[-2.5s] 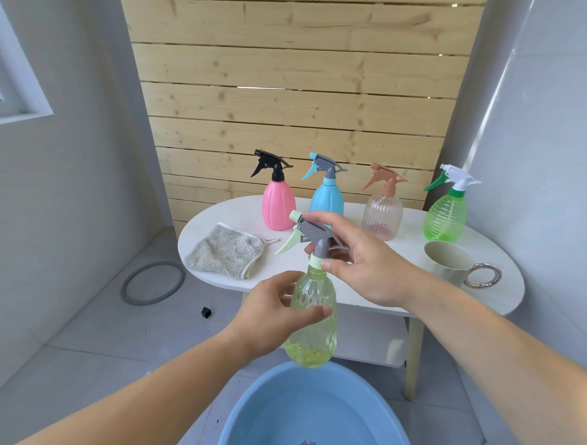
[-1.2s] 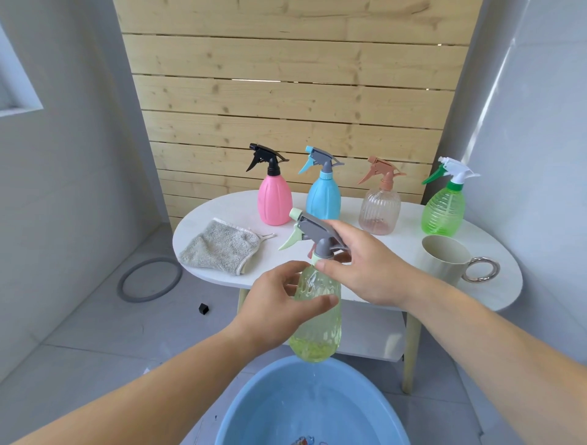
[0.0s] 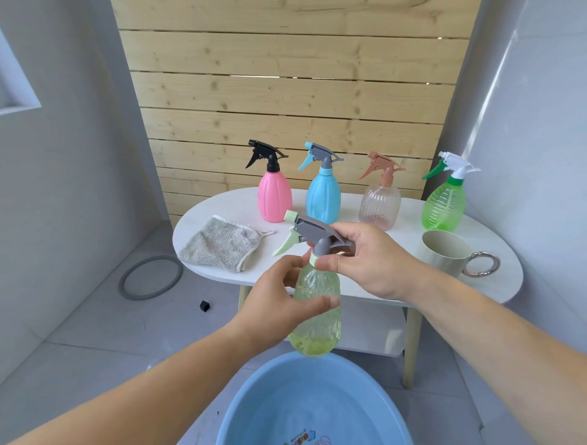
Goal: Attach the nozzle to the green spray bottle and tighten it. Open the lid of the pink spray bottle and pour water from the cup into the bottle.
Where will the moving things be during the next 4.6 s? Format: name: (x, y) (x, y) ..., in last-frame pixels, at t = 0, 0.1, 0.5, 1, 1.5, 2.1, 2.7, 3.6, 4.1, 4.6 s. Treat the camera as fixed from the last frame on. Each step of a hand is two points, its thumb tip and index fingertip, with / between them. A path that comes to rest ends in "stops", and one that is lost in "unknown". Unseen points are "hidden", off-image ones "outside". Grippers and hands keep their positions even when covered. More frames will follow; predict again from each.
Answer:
yellow-green clear spray bottle: (316, 312) (315, 309) (311, 310) (294, 284) (235, 193) (225, 182) (229, 186) stops
grey and pale green spray nozzle: (316, 233) (317, 230) (313, 224) (292, 204) (219, 115) (215, 134) stops
pink spray bottle: (274, 196) (274, 196) (274, 196) (274, 196) (274, 196) (274, 196) (274, 196) (273, 193) (336, 254) (348, 324)
black spray nozzle: (267, 153) (267, 153) (267, 153) (267, 153) (267, 153) (267, 153) (267, 153) (277, 145) (363, 174) (380, 222)
left hand: (336, 301)/(314, 265) (340, 315)/(318, 268) (336, 308)/(315, 279) (318, 285)/(299, 254) (254, 187)/(244, 170) (239, 174)/(232, 162) (241, 178)/(221, 165) (287, 211)/(268, 173) (354, 289)/(333, 218) (362, 330)/(355, 284)
right hand: (315, 262)/(314, 252) (315, 259)/(313, 249) (309, 256)/(311, 245) (310, 242)/(314, 224) (273, 192)/(257, 191) (244, 172)/(236, 176) (245, 179)/(237, 195) (276, 163)/(278, 172) (342, 207)/(350, 206) (365, 250)/(366, 248)

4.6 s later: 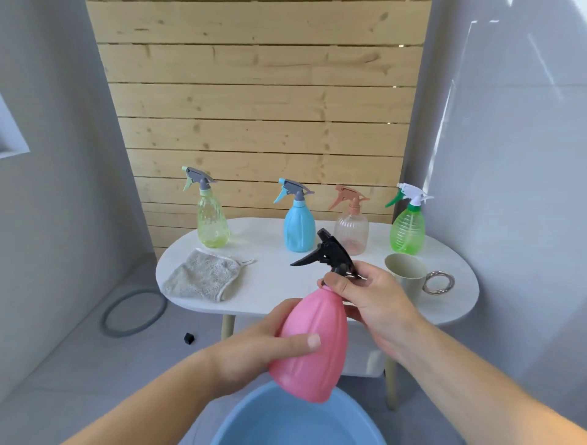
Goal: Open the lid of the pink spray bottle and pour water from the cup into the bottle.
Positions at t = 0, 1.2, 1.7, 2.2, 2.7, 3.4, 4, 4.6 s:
pink spray bottle: (314, 345) (304, 352) (283, 362) (276, 374) (290, 366) (321, 358) (339, 375) outside
black spray nozzle: (332, 253) (321, 263) (350, 239) (332, 276) stops
cream cup with ring handle: (405, 274) (405, 274) (405, 274) (405, 274) (405, 274) (405, 274) (397, 282) (332, 409)
left hand: (319, 348)/(319, 308) (317, 346)/(312, 321) (291, 357)/(287, 338) (286, 377)/(275, 349) (299, 367)/(289, 338) (333, 366)/(318, 330) (352, 387)/(337, 341) outside/(292, 407)
right hand: (324, 277)/(326, 275) (313, 281)/(313, 280) (334, 247)/(342, 252) (331, 274)/(329, 282) (338, 279)/(347, 284) (408, 258)/(405, 252) (433, 285)/(431, 294) (354, 404)/(363, 427)

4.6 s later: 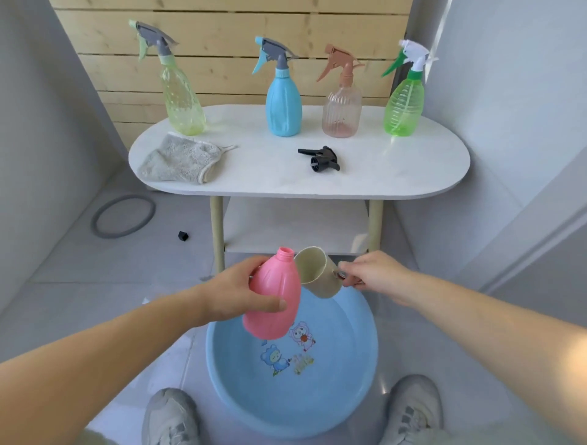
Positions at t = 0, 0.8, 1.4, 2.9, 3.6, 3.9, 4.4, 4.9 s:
pink spray bottle: (274, 295) (260, 348) (259, 344) (244, 273) (257, 262) stops
cream cup with ring handle: (318, 272) (285, 297) (286, 299) (266, 196) (273, 182) (272, 181) (269, 178) (270, 176)
left hand: (284, 307)/(282, 267) (267, 357)/(264, 326) (266, 354)/(262, 323) (248, 291)/(254, 241) (264, 278)/(264, 233) stops
right hand: (339, 265)/(346, 282) (302, 311)/(313, 315) (304, 313)/(312, 318) (323, 186)/(324, 213) (333, 183)/(326, 197) (330, 182)/(323, 195) (327, 181)/(323, 195) (327, 178)/(324, 191)

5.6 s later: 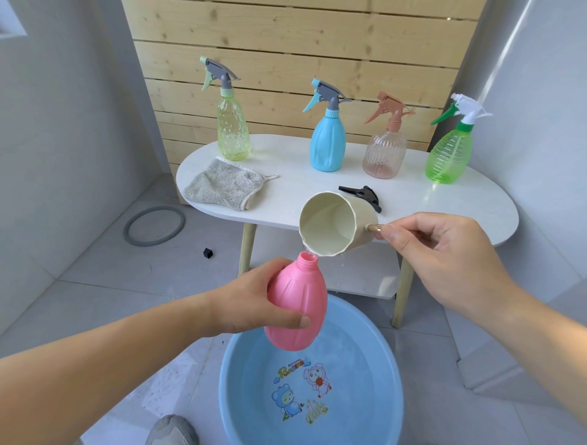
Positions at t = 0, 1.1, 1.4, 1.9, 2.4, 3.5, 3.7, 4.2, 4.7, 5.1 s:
pink spray bottle: (297, 303) (298, 303) (297, 303) (297, 304) (297, 305) (296, 306) (296, 305) (296, 305) (291, 305) (277, 319)
cream cup with ring handle: (337, 224) (337, 222) (337, 221) (337, 221) (338, 218) (335, 214) (334, 213) (329, 213) (327, 230) (318, 323)
left hand: (306, 323)/(305, 271) (307, 323)/(306, 274) (306, 323)/(305, 273) (305, 324)/(304, 274) (305, 324)/(304, 274) (304, 326)/(304, 277) (305, 325)/(303, 276) (304, 324)/(304, 276) (300, 324)/(299, 279) (286, 342)/(287, 294)
right hand: (385, 228)/(376, 236) (385, 230)/(378, 233) (383, 231)/(378, 234) (382, 232)/(382, 235) (383, 233)/(383, 238) (382, 236)/(381, 240) (382, 235)/(382, 242) (378, 238)/(385, 245) (369, 240)/(361, 254) (327, 318)/(354, 334)

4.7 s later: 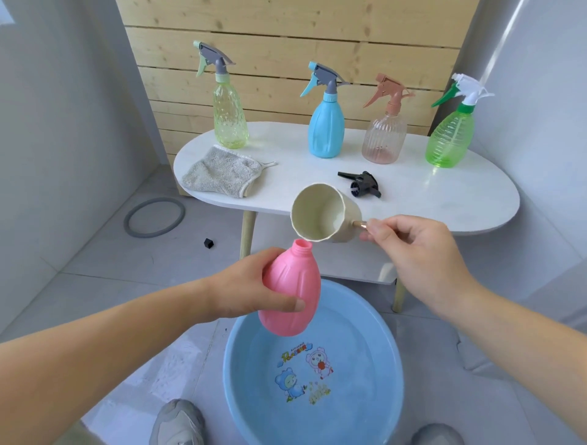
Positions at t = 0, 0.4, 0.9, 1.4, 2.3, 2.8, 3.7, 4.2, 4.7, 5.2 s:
pink spray bottle: (291, 289) (278, 303) (277, 311) (279, 310) (275, 297) (288, 282) (289, 287) stops
cream cup with ring handle: (326, 214) (319, 308) (311, 321) (307, 320) (312, 308) (334, 241) (330, 212) stops
left hand: (300, 307)/(299, 264) (287, 325)/(287, 279) (282, 332)/(285, 285) (282, 330)/(287, 285) (285, 318)/(284, 268) (299, 302)/(297, 252) (301, 305)/(297, 253) (302, 308)/(299, 255) stops
right hand: (368, 223)/(360, 237) (328, 303)/(355, 318) (324, 340)/(338, 345) (323, 338)/(331, 344) (335, 310)/(334, 323) (379, 242)/(372, 265) (385, 218)/(375, 237) (386, 218)/(374, 233) stops

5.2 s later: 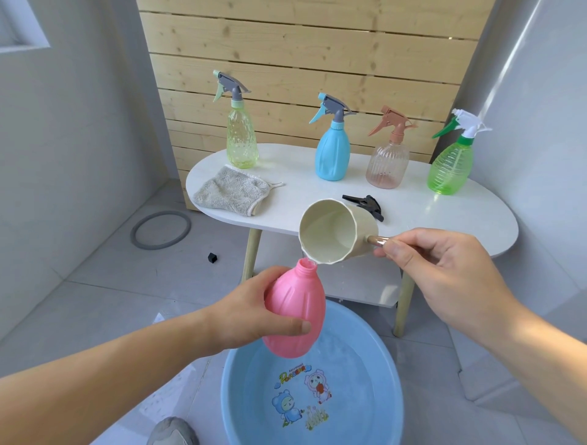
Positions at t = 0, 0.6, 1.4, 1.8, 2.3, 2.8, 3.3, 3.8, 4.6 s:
cream cup with ring handle: (337, 231) (339, 229) (339, 226) (339, 224) (339, 223) (338, 222) (334, 220) (331, 220) (328, 283)
left hand: (307, 329)/(304, 277) (306, 329)/(304, 279) (305, 331)/(304, 279) (306, 332)/(304, 281) (305, 334)/(304, 283) (307, 334)/(304, 283) (306, 334)/(305, 284) (305, 335)/(304, 284) (297, 339)/(295, 295)
right hand: (386, 245)/(377, 253) (387, 243)/(379, 248) (386, 245)/(378, 247) (387, 247)/(377, 247) (386, 247)/(378, 248) (384, 250)/(376, 249) (380, 252)/(379, 254) (378, 256)/(380, 259) (352, 279)/(350, 298)

